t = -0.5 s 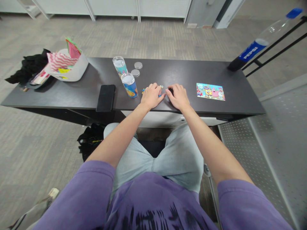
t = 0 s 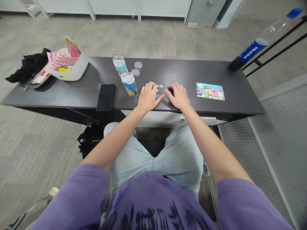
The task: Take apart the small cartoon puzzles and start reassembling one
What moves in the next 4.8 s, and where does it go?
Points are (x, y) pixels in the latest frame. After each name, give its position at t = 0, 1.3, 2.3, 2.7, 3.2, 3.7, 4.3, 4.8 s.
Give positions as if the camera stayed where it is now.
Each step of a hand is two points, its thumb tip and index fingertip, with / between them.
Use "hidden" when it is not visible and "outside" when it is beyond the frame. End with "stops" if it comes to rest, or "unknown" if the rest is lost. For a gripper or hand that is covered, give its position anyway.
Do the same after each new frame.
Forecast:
left hand: (161, 95)/(158, 88) (155, 110)/(156, 99) (150, 109)/(154, 108) (150, 109)/(154, 109) (150, 103)/(153, 101) (155, 96)/(157, 95) (122, 72)/(126, 72) (126, 74)/(129, 74)
right hand: (164, 90)/(165, 89) (161, 98)/(159, 95) (161, 97)/(160, 93) stops

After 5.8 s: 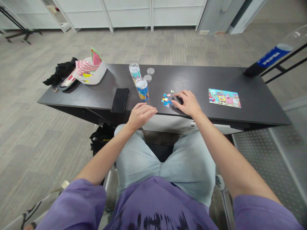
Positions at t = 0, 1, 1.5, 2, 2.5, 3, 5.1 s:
left hand: (153, 111)/(156, 113) (171, 115)/(176, 106) (165, 114)/(173, 114) (164, 108)/(168, 107) (171, 96)/(176, 96) (143, 77)/(146, 76) (140, 74)/(139, 76)

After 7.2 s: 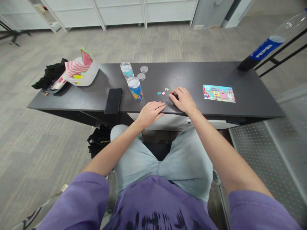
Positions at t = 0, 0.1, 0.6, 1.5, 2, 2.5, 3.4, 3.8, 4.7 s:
left hand: (163, 112)/(165, 107) (159, 113)/(164, 114) (130, 75)/(131, 70) (161, 112)/(163, 111) (157, 112)/(162, 113) (131, 73)/(131, 70) (168, 98)/(170, 89) (164, 114)/(167, 109) (142, 92)/(129, 74)

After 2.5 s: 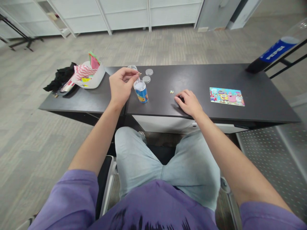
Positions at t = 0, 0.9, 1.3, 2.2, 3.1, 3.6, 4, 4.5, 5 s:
blue cartoon puzzle tube: (141, 92) (141, 92) (141, 92) (141, 91) (114, 78) stops
SpongeBob jigsaw puzzle: (227, 96) (227, 96) (227, 96) (227, 96) (227, 96) (227, 96) (222, 97) (179, 86) (176, 89)
left hand: (137, 76)/(137, 73) (173, 100)/(174, 92) (169, 117)/(172, 112) (146, 95)/(134, 77) (123, 75)/(108, 72) unknown
right hand: (174, 98)/(175, 100) (177, 97)/(175, 95) (176, 97)/(175, 94) (175, 96)/(175, 96) (174, 98)/(174, 98) (188, 93)/(187, 92) (219, 98)/(228, 94) (181, 84)/(187, 79) (179, 91)/(181, 84)

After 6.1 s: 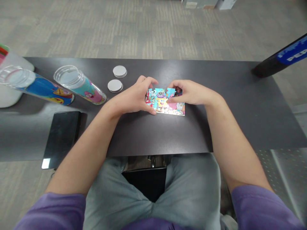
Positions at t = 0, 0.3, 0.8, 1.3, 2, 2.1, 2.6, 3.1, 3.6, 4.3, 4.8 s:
left hand: (152, 115)/(157, 87) (155, 107)/(157, 93) (157, 91)/(154, 82) (163, 102)/(159, 97) (159, 87)/(154, 88) (159, 87)/(155, 87) (157, 87)/(155, 89) (165, 81)/(154, 84) (153, 91)/(153, 85) (156, 94)/(156, 93) (154, 87)/(154, 85)
right hand: (166, 103)/(168, 96) (165, 102)/(169, 95) (165, 97)/(172, 86) (163, 93)/(169, 82) (161, 85)/(168, 77) (161, 87)/(168, 77) (160, 93)/(166, 88) (152, 94)/(162, 91) (165, 93)/(174, 89) (163, 98)/(166, 91) (161, 96)/(162, 91)

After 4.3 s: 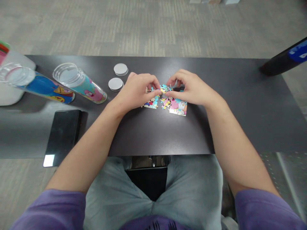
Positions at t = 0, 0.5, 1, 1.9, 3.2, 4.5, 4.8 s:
left hand: (157, 93)/(157, 92) (156, 86)/(155, 83) (154, 95)/(159, 88) (159, 110)/(159, 98) (151, 108)/(146, 95) (150, 108)/(147, 101) (148, 106)/(148, 97)
right hand: (165, 97)/(168, 90) (163, 95)/(164, 90) (169, 93)/(168, 89) (164, 99)/(162, 95) (163, 103)/(165, 98) (158, 105)/(157, 98) (158, 104)/(159, 99)

